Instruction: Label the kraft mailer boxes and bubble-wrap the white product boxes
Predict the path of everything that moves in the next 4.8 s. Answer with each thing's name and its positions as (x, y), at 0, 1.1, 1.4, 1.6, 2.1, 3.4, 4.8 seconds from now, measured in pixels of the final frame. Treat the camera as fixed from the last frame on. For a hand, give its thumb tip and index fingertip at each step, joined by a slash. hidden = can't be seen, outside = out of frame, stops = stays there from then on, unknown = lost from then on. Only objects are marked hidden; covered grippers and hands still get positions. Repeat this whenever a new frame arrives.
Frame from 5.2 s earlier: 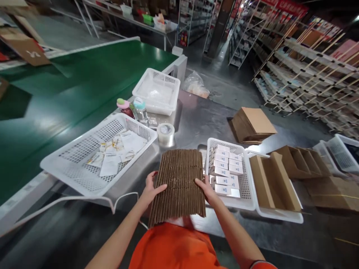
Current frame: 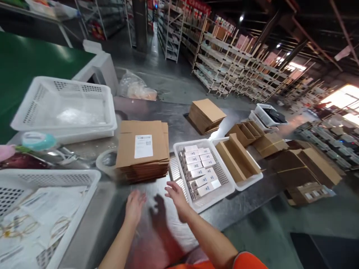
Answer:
white plastic basket of small white product boxes: (202, 173) (203, 167) (198, 164) stops
white plastic basket holding a brown carton: (238, 163) (246, 164) (252, 165) (255, 165) (258, 167) (250, 166) (232, 169)
brown flapped carton of white product boxes: (237, 158) (243, 160) (250, 161) (254, 161) (256, 163) (255, 161) (249, 163)
left hand: (140, 192)/(138, 192) (197, 193)/(193, 188) (209, 195)/(209, 194) (222, 198)/(220, 197) (243, 188)/(243, 185) (248, 179)/(246, 167) (248, 180)/(247, 169)
right hand: (168, 185)/(169, 182) (245, 179)/(252, 174) (247, 180)/(251, 170) (244, 181)/(242, 173) (259, 171)/(255, 170) (259, 171)/(254, 171) (241, 177)/(251, 177)

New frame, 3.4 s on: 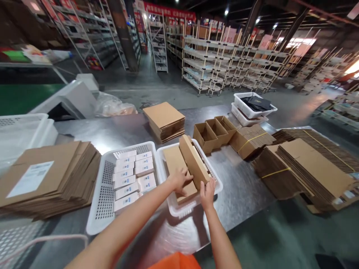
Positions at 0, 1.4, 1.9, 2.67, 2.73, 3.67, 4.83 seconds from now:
brown flapped carton of white product boxes: (187, 170) (183, 173) (188, 174) (181, 173) (180, 172) (180, 176) (181, 173)
left hand: (188, 196)/(193, 177) (185, 198)/(189, 181) (186, 197)/(188, 180) (164, 190)/(165, 179) (163, 188)/(163, 178) (169, 155)/(167, 152) (169, 146)/(170, 149)
right hand: (203, 182)/(200, 183) (192, 191)/(210, 190) (194, 190)/(212, 188) (193, 195)/(204, 189) (187, 199)/(190, 189) (186, 206)/(185, 208) (188, 194)/(186, 207)

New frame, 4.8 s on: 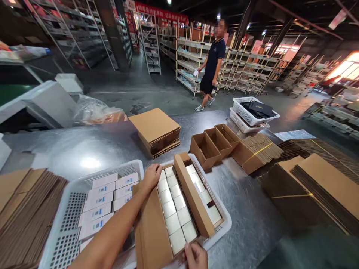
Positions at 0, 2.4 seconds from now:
white plastic basket holding a brown carton: (182, 211) outside
brown flapped carton of white product boxes: (176, 208) outside
left hand: (160, 167)/(161, 170) outside
right hand: (187, 242)/(184, 260) outside

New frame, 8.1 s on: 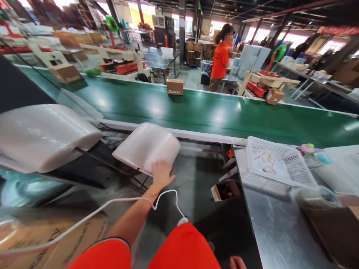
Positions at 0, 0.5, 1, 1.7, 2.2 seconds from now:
roll of clear bubble wrap: (147, 149) (147, 150) (153, 151) (182, 177) (202, 203)
left hand: (170, 171)/(168, 162) (159, 156)/(144, 145) (139, 150)/(133, 150) outside (240, 230)/(233, 214)

